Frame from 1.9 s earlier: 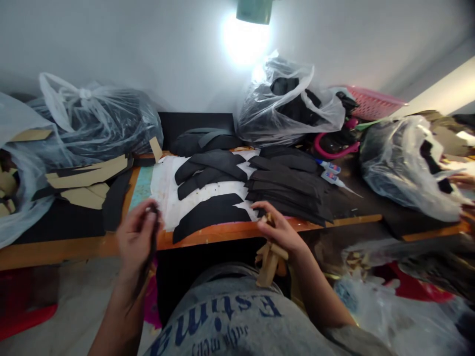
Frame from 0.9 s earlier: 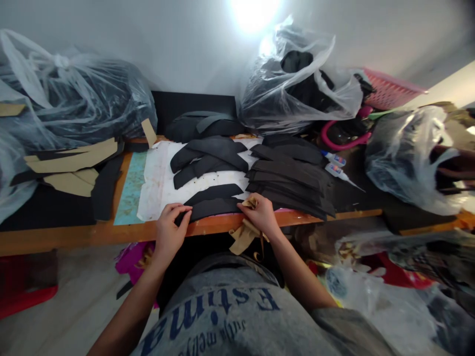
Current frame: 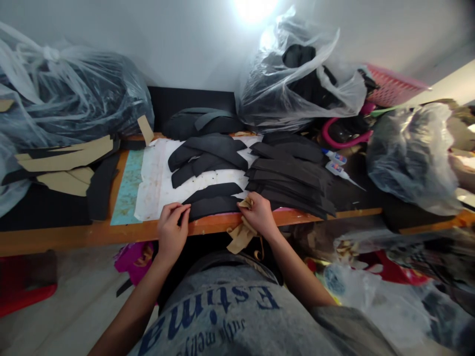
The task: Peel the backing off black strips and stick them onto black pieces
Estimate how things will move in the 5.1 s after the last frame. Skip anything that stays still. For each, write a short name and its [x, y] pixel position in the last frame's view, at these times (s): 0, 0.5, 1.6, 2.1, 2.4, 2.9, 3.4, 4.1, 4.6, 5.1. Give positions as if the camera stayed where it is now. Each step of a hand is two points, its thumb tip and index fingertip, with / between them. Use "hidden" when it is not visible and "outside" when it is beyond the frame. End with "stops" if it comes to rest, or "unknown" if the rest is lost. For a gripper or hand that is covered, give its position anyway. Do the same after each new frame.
bunch of tan backing paper: [243, 233] [242, 233] [245, 239] [290, 235] [305, 227] [252, 245] [245, 263] [248, 251] [247, 250] [242, 234]
black adhesive strip: [214, 206] [214, 207] [208, 209] [250, 193] hidden hidden hidden hidden hidden hidden
curved black piece: [214, 203] [214, 203] [203, 210] [253, 191] hidden hidden hidden hidden hidden hidden
black adhesive strip: [101, 186] [101, 186] [101, 186] [115, 178] [163, 184] [200, 213] [213, 226] [218, 249] [212, 232] [205, 208]
left hand: [187, 210]/[190, 205] [187, 212]/[188, 207] [182, 222]/[168, 203] [121, 200]/[109, 190] [147, 207]/[132, 197] [173, 221]/[169, 209] [194, 226]/[196, 224] [213, 237]/[220, 215] [204, 240]/[198, 213] [178, 217]/[180, 213]
right hand: [242, 204]/[248, 208] [242, 205]/[243, 207] [240, 209]/[243, 205] [289, 195]/[291, 192] [307, 189]/[313, 179] [234, 211]/[236, 212] [243, 210]/[240, 212] [226, 236]/[232, 237] [231, 216]/[236, 219] [231, 203]/[239, 205]

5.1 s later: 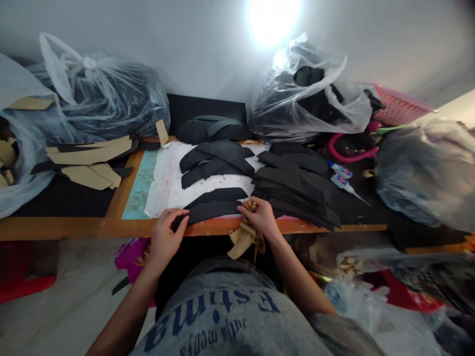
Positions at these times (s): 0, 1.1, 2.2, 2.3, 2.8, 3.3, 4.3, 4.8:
bunch of tan backing paper: [246, 238] [250, 248] [251, 247] [268, 250] [267, 249] [243, 263] [287, 244] [253, 227]
black adhesive strip: [212, 210] [218, 211] [219, 250] [225, 250] hidden hidden hidden hidden
curved black piece: [213, 207] [217, 208] [219, 248] [225, 248] hidden hidden hidden hidden
black adhesive strip: hidden hidden [121, 161] [124, 161] [188, 190] [199, 223] [215, 217] [215, 200]
left hand: [186, 217]/[188, 213] [214, 230]/[213, 211] [130, 171]/[131, 169] [133, 173]/[135, 171] [198, 210]/[203, 203] [217, 241]/[233, 235] [188, 214]/[177, 216] [189, 211]/[183, 215]
right hand: [237, 207]/[244, 210] [234, 212]/[236, 208] [254, 248]/[247, 247] [262, 244]/[260, 242] [255, 212]/[256, 212] [228, 232]/[232, 231] [261, 220]/[267, 219] [239, 194]/[247, 199]

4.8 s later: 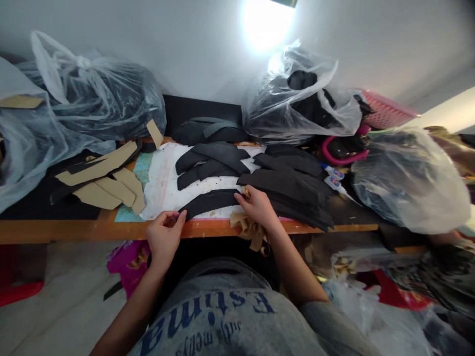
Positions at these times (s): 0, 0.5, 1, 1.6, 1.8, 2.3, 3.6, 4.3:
bunch of tan backing paper: [249, 227] [245, 225] [248, 224] [249, 224] [250, 224] [316, 223] [260, 256] [233, 243]
black adhesive strip: [211, 201] [207, 201] [207, 200] [205, 201] [208, 201] [279, 182] hidden hidden
curved black piece: [211, 198] [211, 198] [211, 198] [211, 198] [203, 201] [280, 181] hidden hidden
stack of curved black pieces: [212, 164] [212, 164] [212, 164] [212, 164] [212, 164] [220, 159] [206, 195] [206, 195]
black adhesive strip: [133, 188] [133, 188] [133, 188] [133, 188] [133, 188] [133, 188] [132, 187] [143, 196]
left hand: [184, 212]/[179, 216] [185, 212]/[180, 217] [191, 209]/[180, 212] [176, 210]/[156, 212] [191, 216]/[186, 202] [214, 161]/[207, 141] [146, 206]/[140, 196] [119, 208]/[116, 197]
right hand: [236, 194]/[243, 200] [229, 191]/[236, 189] [228, 193]/[236, 189] [230, 194]/[237, 189] [230, 198]/[235, 193] [309, 189]/[314, 181] [238, 231]/[231, 221] [217, 223]/[215, 212]

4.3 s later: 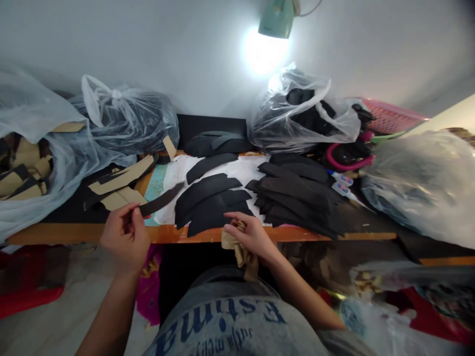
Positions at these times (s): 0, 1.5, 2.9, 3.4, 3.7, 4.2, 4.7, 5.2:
bunch of tan backing paper: [240, 247] [258, 259] [253, 249] [257, 251] [260, 250] [260, 255] [304, 243] [232, 252]
black adhesive strip: [160, 202] hidden [225, 219] [223, 218] [226, 220] [223, 221] hidden hidden
curved black piece: [212, 219] [212, 219] [212, 219] [212, 219] [212, 219] [224, 217] hidden hidden
black adhesive strip: hidden hidden [137, 199] [137, 199] [137, 199] [137, 199] [132, 195] [189, 221]
right hand: [224, 227]/[222, 217] [259, 221]/[257, 223] [250, 221]/[254, 225] [247, 221]/[255, 224] [244, 221]/[257, 226] [254, 224]/[259, 223] [306, 207]/[311, 203] [219, 223]/[219, 206]

